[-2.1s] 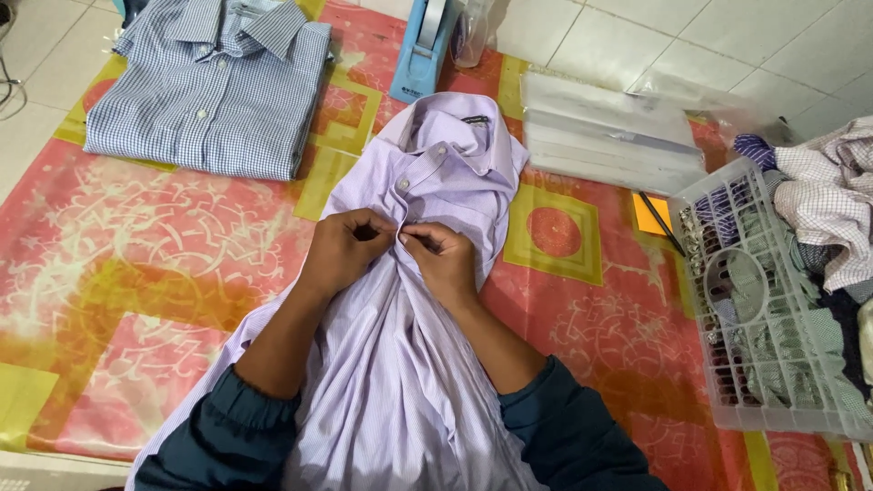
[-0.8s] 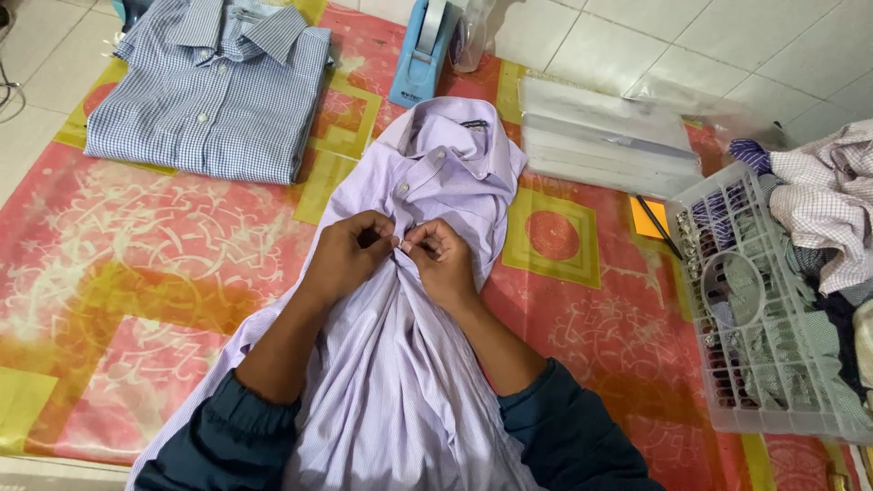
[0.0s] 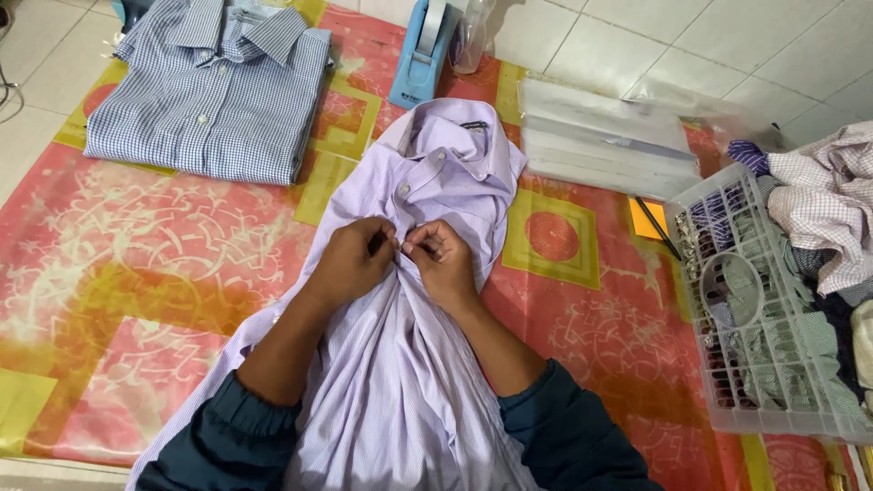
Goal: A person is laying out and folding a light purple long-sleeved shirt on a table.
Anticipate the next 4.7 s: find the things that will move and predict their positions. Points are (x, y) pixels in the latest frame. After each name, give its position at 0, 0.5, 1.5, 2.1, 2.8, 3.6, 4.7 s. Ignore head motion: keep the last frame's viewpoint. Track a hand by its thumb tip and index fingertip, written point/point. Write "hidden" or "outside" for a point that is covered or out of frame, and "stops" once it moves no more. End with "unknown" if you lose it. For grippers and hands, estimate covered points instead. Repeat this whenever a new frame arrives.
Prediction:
light purple long-sleeved shirt: (398, 303) (399, 302) (398, 304) (385, 312) (390, 323) (419, 338) (415, 312)
left hand: (395, 242)/(393, 242) (393, 243)/(391, 242) (394, 243)/(394, 239) (381, 227)/(379, 227) (349, 269)/(348, 257) (425, 282)/(425, 275) (424, 275)/(436, 263)
right hand: (407, 246)/(415, 241) (409, 246)/(415, 239) (408, 247)/(410, 235) (416, 297)/(416, 290) (421, 287)/(422, 283) (434, 283)/(438, 283) (435, 277)/(440, 275)

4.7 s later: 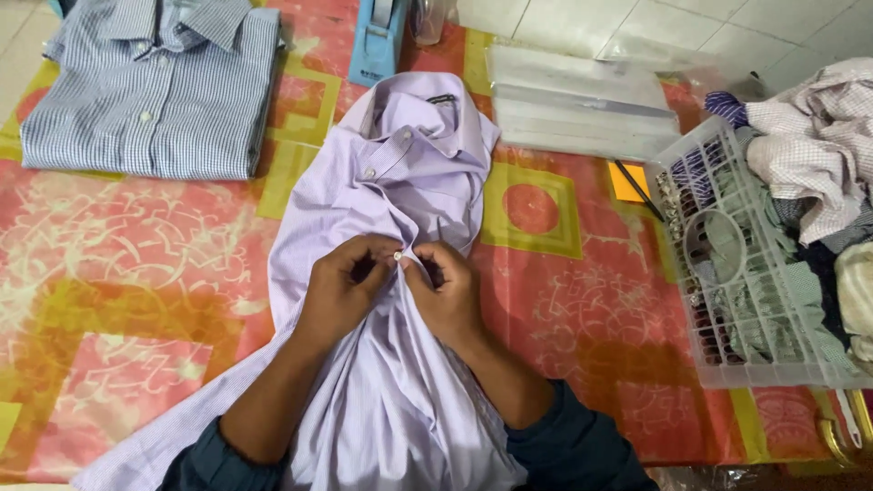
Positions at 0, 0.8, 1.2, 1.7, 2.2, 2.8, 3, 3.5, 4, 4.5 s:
light purple long-sleeved shirt: (387, 300) (385, 304) (386, 304) (386, 306) (387, 307) (385, 307) (386, 306) (379, 317) (388, 340) (371, 358)
left hand: (393, 261)/(404, 248) (394, 265)/(396, 257) (397, 269)/(397, 262) (398, 273)/(401, 265) (391, 273)/(396, 266) (386, 273)/(388, 274) (389, 273)/(388, 269) (382, 273)/(384, 266) (388, 276)/(392, 268) (334, 339)/(335, 322)
right hand: (405, 262)/(409, 260) (414, 270)/(408, 256) (418, 265)/(408, 252) (407, 273)/(405, 257) (402, 275)/(400, 261) (405, 272)/(399, 264) (403, 272)/(403, 264) (392, 310)/(398, 295) (404, 333)/(411, 323) (395, 333)/(408, 325)

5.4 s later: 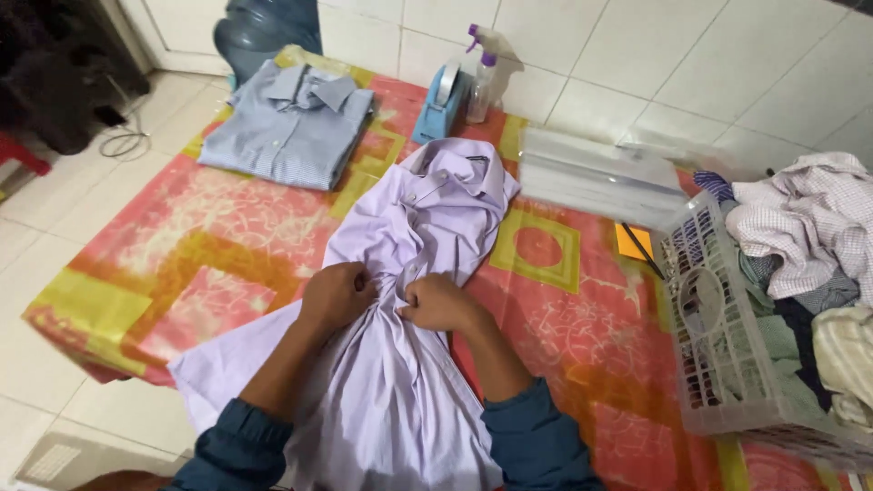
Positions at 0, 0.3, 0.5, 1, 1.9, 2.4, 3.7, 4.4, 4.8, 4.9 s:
light purple long-sleeved shirt: (382, 314) (385, 302) (385, 292) (396, 293) (422, 282) (416, 278) stops
left hand: (373, 287)/(365, 285) (371, 280)/(360, 280) (368, 275)/(362, 273) (398, 272)/(393, 263) (439, 240)/(448, 233) (435, 243)/(442, 238) (431, 245)/(430, 238) (426, 247)/(424, 231) stops
right hand: (399, 316)/(416, 315) (398, 312)/(414, 312) (402, 306)/(416, 307) (411, 260)/(415, 266) (451, 242)/(454, 244) (450, 252)/(451, 249) (441, 243)/(440, 249) (433, 247)/(434, 242) (434, 238)/(430, 236) (431, 245)/(435, 238)

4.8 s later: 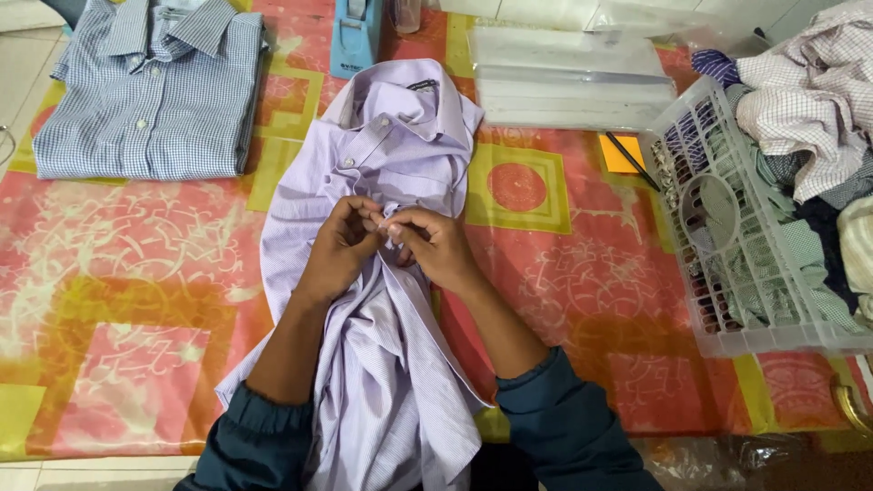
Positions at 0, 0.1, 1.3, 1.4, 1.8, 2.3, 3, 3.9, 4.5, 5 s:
light purple long-sleeved shirt: (377, 276) (377, 276) (372, 295) (368, 297) (367, 292) (375, 279) (371, 277) (372, 283) stops
left hand: (389, 234)/(379, 209) (383, 228)/(377, 213) (362, 289)/(359, 275) (358, 288)/(356, 276) (355, 259)/(356, 252) (369, 255)/(371, 235) (369, 253)/(364, 241) (374, 257)/(374, 251) (368, 260)/(373, 256) (365, 260)/(369, 253)
right hand: (392, 225)/(386, 223) (391, 236)/(393, 225) (385, 269)/(381, 271) (378, 269)/(375, 273) (377, 255)/(379, 255) (394, 233)/(393, 236) (389, 243)/(378, 243) (377, 259)/(372, 244) (383, 262)/(382, 247) (382, 262)/(380, 252)

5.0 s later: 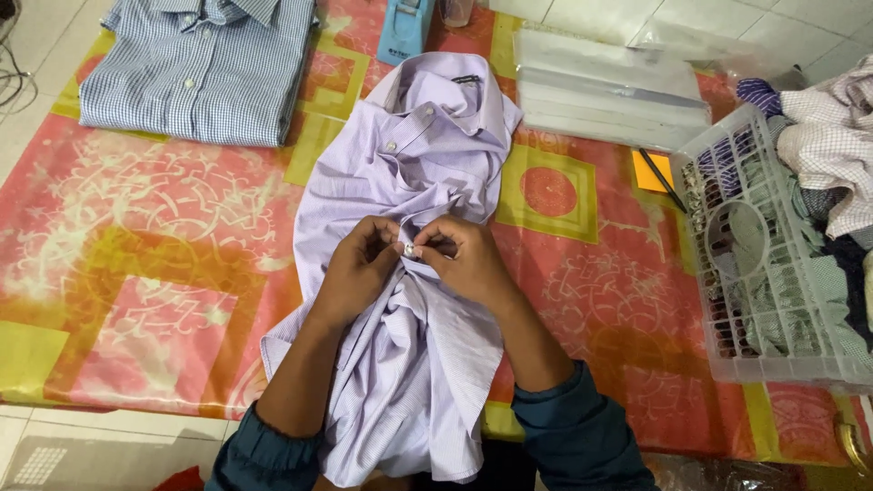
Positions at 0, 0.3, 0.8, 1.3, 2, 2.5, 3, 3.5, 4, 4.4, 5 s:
light purple long-sleeved shirt: (402, 271) (406, 276) (407, 278) (401, 272) (406, 262) (409, 270) (408, 284) (372, 330) (491, 325) (487, 295) (464, 310)
left hand: (401, 245)/(406, 239) (407, 255)/(406, 238) (405, 255)/(401, 240) (402, 245)/(397, 236) (398, 246)/(396, 233) (387, 237)/(387, 225) (375, 298)/(358, 267) (386, 448)/(418, 412) (297, 335)/(305, 311) (375, 302)/(363, 258) (247, 273)/(261, 273)
right hand: (419, 249)/(419, 239) (419, 246)/(418, 243) (418, 250)/(410, 249) (409, 268)/(402, 247) (411, 268)/(416, 258) (478, 277)/(475, 267) (488, 271)/(489, 261) (395, 466)/(385, 366) (862, 382)/outside (557, 411)/(601, 345) (555, 360)/(571, 324)

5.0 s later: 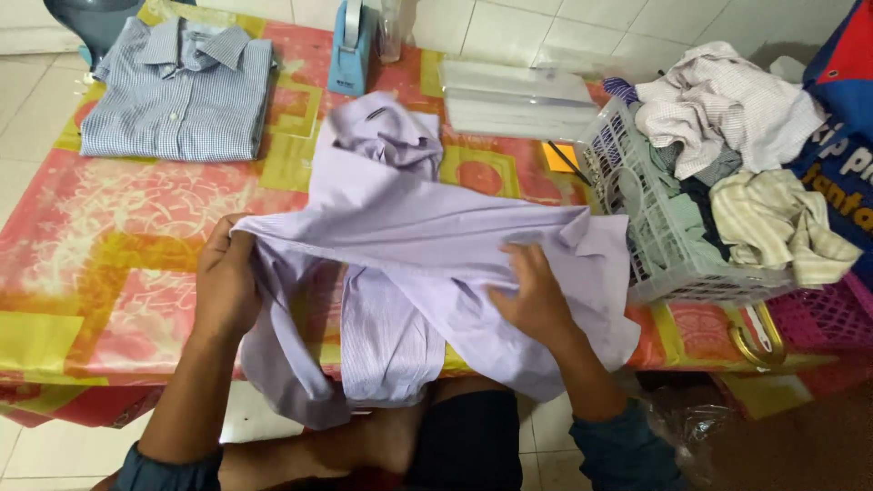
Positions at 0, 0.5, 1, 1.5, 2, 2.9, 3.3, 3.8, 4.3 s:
light purple long-sleeved shirt: (416, 248) (390, 272) (409, 286) (420, 382) (356, 301) (363, 248) (361, 223) (369, 197) (354, 221)
left hand: (245, 232)/(257, 230) (151, 321)/(159, 277) (304, 287)/(324, 244) (41, 365)/(91, 274) outside/(12, 58) (233, 48)/(211, 57) (232, 86)/(200, 57) (216, 83)/(191, 85) (186, 158)/(163, 125)
right hand: (494, 287)/(499, 254) (639, 249)/(651, 237) (697, 268)/(691, 252) (735, 313)/(723, 294) (667, 180)/(656, 170) (533, 149)/(533, 142) (506, 144)/(536, 136) (502, 140)/(519, 128) (505, 144)/(510, 133)

